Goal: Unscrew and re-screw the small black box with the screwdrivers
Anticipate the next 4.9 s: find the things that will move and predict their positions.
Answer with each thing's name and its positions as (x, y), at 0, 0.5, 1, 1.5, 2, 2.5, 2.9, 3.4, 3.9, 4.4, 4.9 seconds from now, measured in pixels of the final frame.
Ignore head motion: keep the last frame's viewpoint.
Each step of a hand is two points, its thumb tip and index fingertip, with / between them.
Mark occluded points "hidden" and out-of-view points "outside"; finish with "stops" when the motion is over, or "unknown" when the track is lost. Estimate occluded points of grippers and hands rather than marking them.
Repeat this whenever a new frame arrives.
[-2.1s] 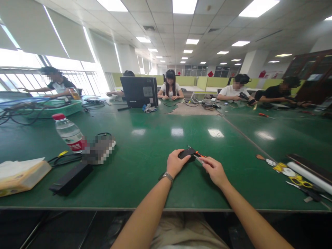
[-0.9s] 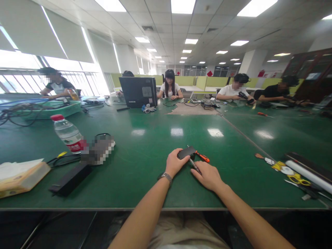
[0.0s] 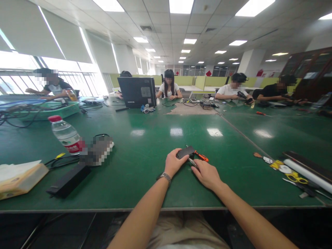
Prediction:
small black box: (185, 154) (185, 154) (185, 153) (185, 152) (185, 152) (184, 152) (184, 152) (181, 161) stops
black box lid: (185, 152) (186, 152) (185, 151) (186, 150) (185, 150) (184, 150) (184, 150) (180, 158) (180, 158) (176, 150) (185, 150)
left hand: (187, 156)/(184, 151) (184, 158)/(184, 152) (184, 158)/(183, 154) (184, 158)/(182, 154) (184, 158)/(182, 155) (184, 158)/(181, 155) (184, 158)/(182, 154) (178, 165)/(178, 160) (178, 165)/(179, 159) stops
right hand: (193, 167)/(193, 164) (193, 167)/(193, 165) (192, 166)/(192, 161) (192, 168)/(192, 160) (192, 168)/(195, 159) (192, 168)/(195, 160) (193, 168)/(195, 165) (202, 161)/(198, 161) (201, 161)/(198, 165) (196, 163)/(193, 165) (196, 164)/(193, 166)

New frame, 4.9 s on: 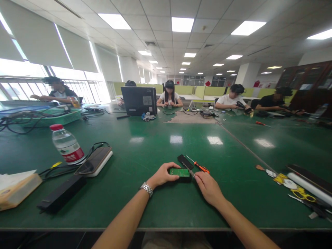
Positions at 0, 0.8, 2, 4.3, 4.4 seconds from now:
black box lid: (185, 162) (188, 164) (174, 158) hidden hidden
metal tweezers: (193, 174) (210, 157) (207, 163) stops
left hand: (179, 178)/(181, 169) (184, 167)/(191, 166) (175, 158)/(172, 157) unknown
right hand: (197, 177)/(194, 179) (215, 161)/(216, 164) (212, 164)/(213, 166) stops

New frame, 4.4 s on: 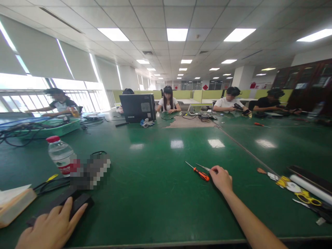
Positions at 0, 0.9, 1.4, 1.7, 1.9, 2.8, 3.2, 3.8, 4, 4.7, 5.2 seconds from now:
small black box: hidden hidden (88, 214) (87, 212) (106, 209) (180, 178) (184, 181) stops
black box lid: hidden hidden (87, 209) (86, 208) (106, 206) (179, 175) (183, 177) stops
orange-handled screwdriver: (199, 172) (199, 172) (199, 172) (199, 172) (199, 172) (204, 168) (207, 153) (191, 155) (192, 155) (186, 154) (187, 156)
metal tweezers: (205, 168) (205, 169) (205, 168) (204, 168) (205, 168) (199, 164) (194, 161) stops
right hand: (212, 170)/(211, 173) (212, 171)/(211, 172) (211, 170)/(211, 172) (211, 170)/(211, 172) (211, 170)/(211, 172) (206, 170)/(207, 168) (208, 147)/(209, 147) (190, 142)/(190, 151) (192, 142)/(191, 152) (182, 142)/(182, 149) (185, 142)/(185, 147)

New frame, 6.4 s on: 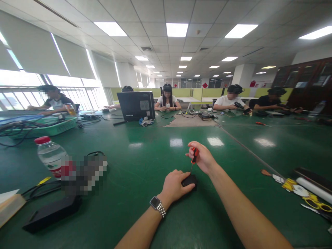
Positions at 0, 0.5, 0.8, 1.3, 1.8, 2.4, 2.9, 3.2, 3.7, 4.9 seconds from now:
small black box: (187, 183) (187, 183) (187, 183) (186, 182) (182, 183) (179, 172) (174, 168) (174, 168) (184, 176) (189, 183)
black box lid: (187, 180) (187, 180) (187, 180) (186, 180) (182, 180) (179, 170) (174, 165) (174, 166) (184, 173) (189, 180)
orange-handled screwdriver: (194, 159) (192, 160) (194, 160) (202, 165) (198, 171) (201, 165) (198, 168) (197, 168) (201, 167) (194, 168)
left hand: (194, 186)/(191, 176) (194, 186)/(191, 176) (194, 187)/(191, 176) (191, 188)/(189, 171) (178, 188)/(180, 176) (177, 178)/(177, 167) (172, 172)/(172, 163) (172, 173)/(173, 163) (180, 181)/(179, 170) (187, 189)/(187, 178)
right hand: (191, 144)/(190, 147) (191, 146)/(190, 149) (195, 145)/(192, 150) (204, 166)/(202, 164) (203, 177)/(201, 173) (212, 163)/(208, 164) (207, 165)/(204, 166) (206, 166)/(204, 166) (204, 162)/(205, 165) (195, 153)/(193, 156)

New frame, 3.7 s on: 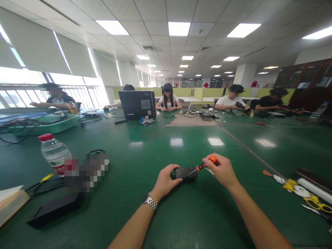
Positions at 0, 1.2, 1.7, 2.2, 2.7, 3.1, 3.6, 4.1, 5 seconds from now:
small black box: (185, 174) (190, 182) (190, 182) (191, 182) (190, 182) (190, 183) (186, 178) (181, 173) (176, 171)
black box lid: (185, 172) (190, 179) (190, 180) (191, 180) (190, 179) (190, 180) (186, 175) (181, 170) (176, 168)
orange-handled screwdriver: (202, 166) (196, 166) (195, 167) (195, 168) (197, 166) (206, 167) (197, 170) (197, 173) (200, 176)
metal tweezers: (210, 171) (210, 171) (210, 171) (210, 171) (210, 171) (210, 171) (210, 171) (210, 171) (199, 170)
left hand: (181, 180)/(180, 169) (188, 187)/(188, 177) (189, 188)/(188, 177) (188, 188)/(188, 177) (188, 188)/(188, 177) (188, 187)/(187, 176) (183, 180)/(183, 172) (180, 177)/(180, 168) (177, 172)/(175, 167)
right hand: (205, 161)/(206, 164) (197, 152)/(195, 155) (197, 153)/(191, 157) (195, 154)/(193, 159) (197, 150)/(196, 157) (214, 150)/(208, 157) (201, 174)/(199, 172) (203, 178)/(203, 177) (203, 170)/(200, 171)

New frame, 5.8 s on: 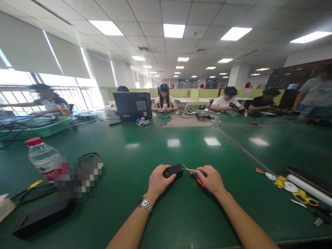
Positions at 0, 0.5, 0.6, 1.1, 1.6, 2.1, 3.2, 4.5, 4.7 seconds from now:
metal tweezers: (192, 171) (192, 170) (192, 171) (192, 170) (192, 171) (192, 170) (201, 164) (198, 166) (198, 166)
left hand: (174, 174)/(171, 168) (174, 173)/(171, 167) (174, 173)/(171, 167) (173, 173)/(170, 167) (173, 173)/(170, 168) (173, 174)/(170, 168) (175, 177)/(173, 169) (177, 180)/(177, 171) (178, 179)/(177, 171)
right hand: (198, 171)/(197, 171) (198, 171)/(197, 173) (199, 171)/(197, 173) (198, 171)/(197, 173) (199, 171)/(197, 173) (199, 171)/(198, 173) (206, 165)/(206, 173) (204, 166)/(203, 174) (204, 166)/(204, 174)

